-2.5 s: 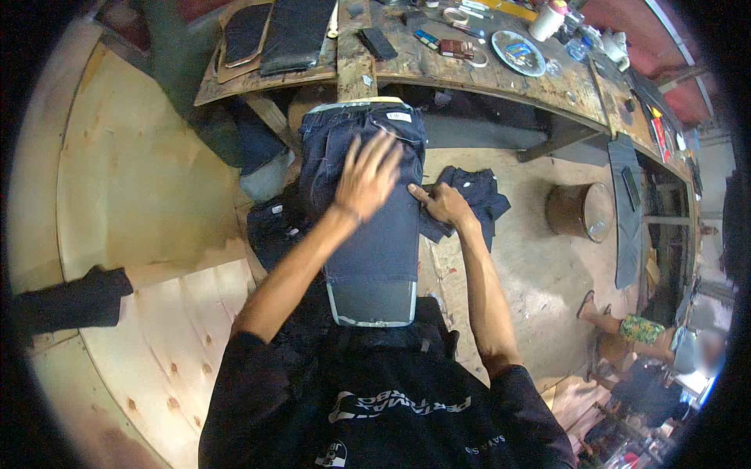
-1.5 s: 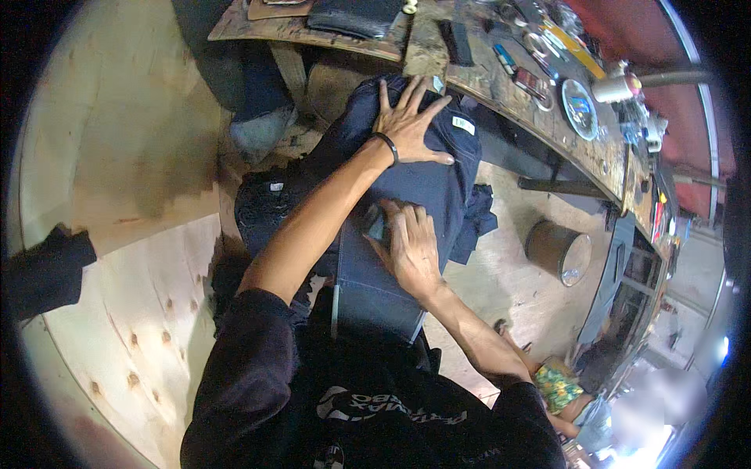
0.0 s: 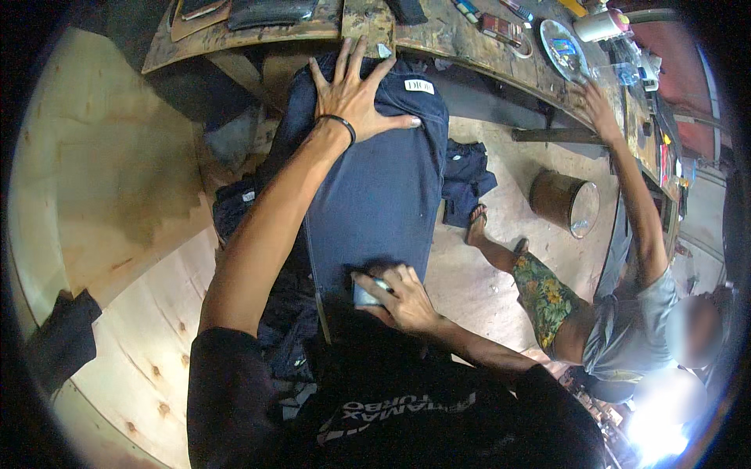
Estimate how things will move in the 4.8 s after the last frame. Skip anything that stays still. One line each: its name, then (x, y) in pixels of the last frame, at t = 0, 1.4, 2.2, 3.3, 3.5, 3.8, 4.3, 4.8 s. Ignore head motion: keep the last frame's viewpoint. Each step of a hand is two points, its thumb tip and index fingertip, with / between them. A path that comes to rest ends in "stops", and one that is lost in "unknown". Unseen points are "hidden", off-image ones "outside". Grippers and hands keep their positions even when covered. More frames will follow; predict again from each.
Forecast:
dark blue denim shorts: (373, 188) (371, 273) (371, 184) stops
blue-grey sanding block: (368, 291) (258, 292) (438, 108) (402, 155) (396, 241) (386, 249) (355, 261) (326, 241)
left hand: (410, 124)/(392, 55) (288, 303)/(277, 288) (392, 114)/(332, 58) (412, 103)/(367, 33) (413, 101)/(373, 31) (416, 101)/(383, 28) (421, 101)/(394, 28) unknown
right hand: (368, 272)/(364, 242) (260, 313)/(265, 272) (435, 101)/(453, 83) (389, 192)/(404, 158) (379, 237)/(388, 202) (371, 245)/(383, 216) (343, 254)/(350, 221) (321, 250)/(325, 213)

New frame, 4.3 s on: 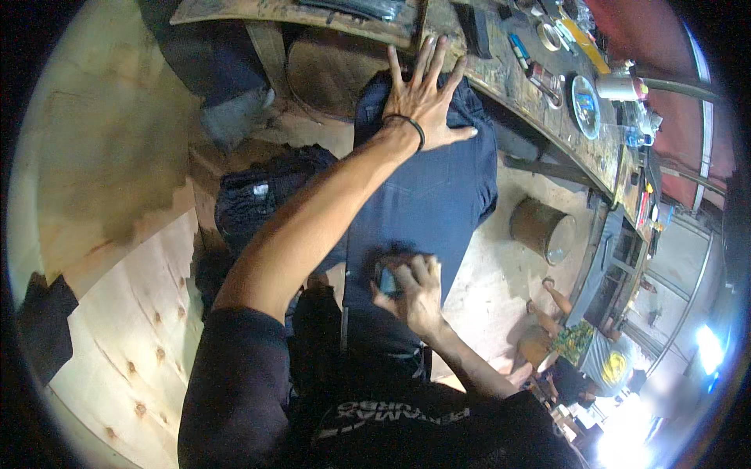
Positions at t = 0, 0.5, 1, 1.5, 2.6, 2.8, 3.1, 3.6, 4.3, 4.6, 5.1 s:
dark blue denim shorts: (413, 205) (413, 200) (413, 195) (404, 211) (395, 235) (398, 210) (399, 200) (404, 201) (407, 215) (401, 197) (407, 207)
blue-grey sanding block: (388, 278) (366, 258) (431, 192) (463, 195) (445, 282) (368, 278) (406, 191) (362, 300) (368, 327) (399, 248) (427, 222)
right hand: (376, 269)/(389, 238) (357, 264)/(369, 228) (431, 201)/(436, 171) (467, 187)/(478, 171) (415, 291)/(458, 267) (362, 296)/(385, 265) (396, 218)/(422, 191) (370, 294)/(379, 267) (374, 337)/(382, 309) (402, 278)/(411, 244) (406, 289)/(414, 259)

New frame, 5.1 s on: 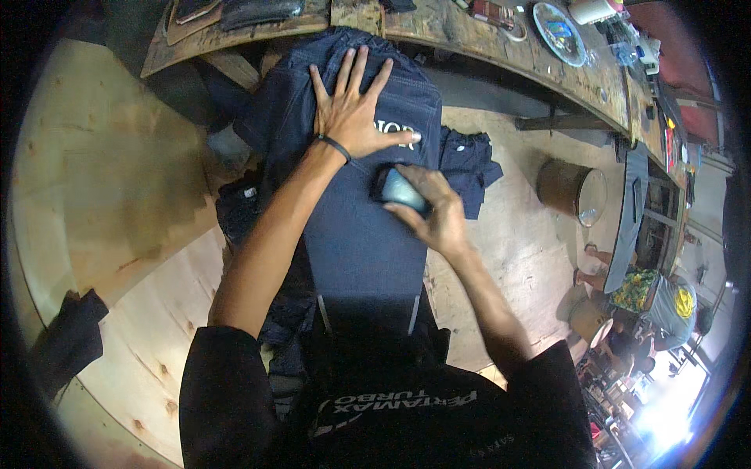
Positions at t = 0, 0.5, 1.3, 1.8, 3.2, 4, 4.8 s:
dark blue denim shorts: (364, 176) (365, 174) (374, 266) (368, 209) (355, 158) (367, 156) (374, 182)
blue-grey sanding block: (401, 190) (430, 126) (366, 277) (413, 145) (376, 204) stops
black smartphone: (637, 197) (637, 197) (637, 197) (637, 197) (637, 197) (630, 217) (372, 346)
left hand: (413, 142)/(390, 60) (322, 163)/(287, 137) (343, 255)/(324, 236) (328, 154)/(288, 140) (319, 118)/(282, 90) (332, 112)/(288, 82) (392, 247)/(416, 240)
right hand: (380, 261)/(382, 228) (403, 140)/(440, 119) (354, 281)/(369, 255) (385, 148)/(427, 121) (608, 191)/(630, 192) (620, 216)/(620, 218) (400, 356)/(402, 305)

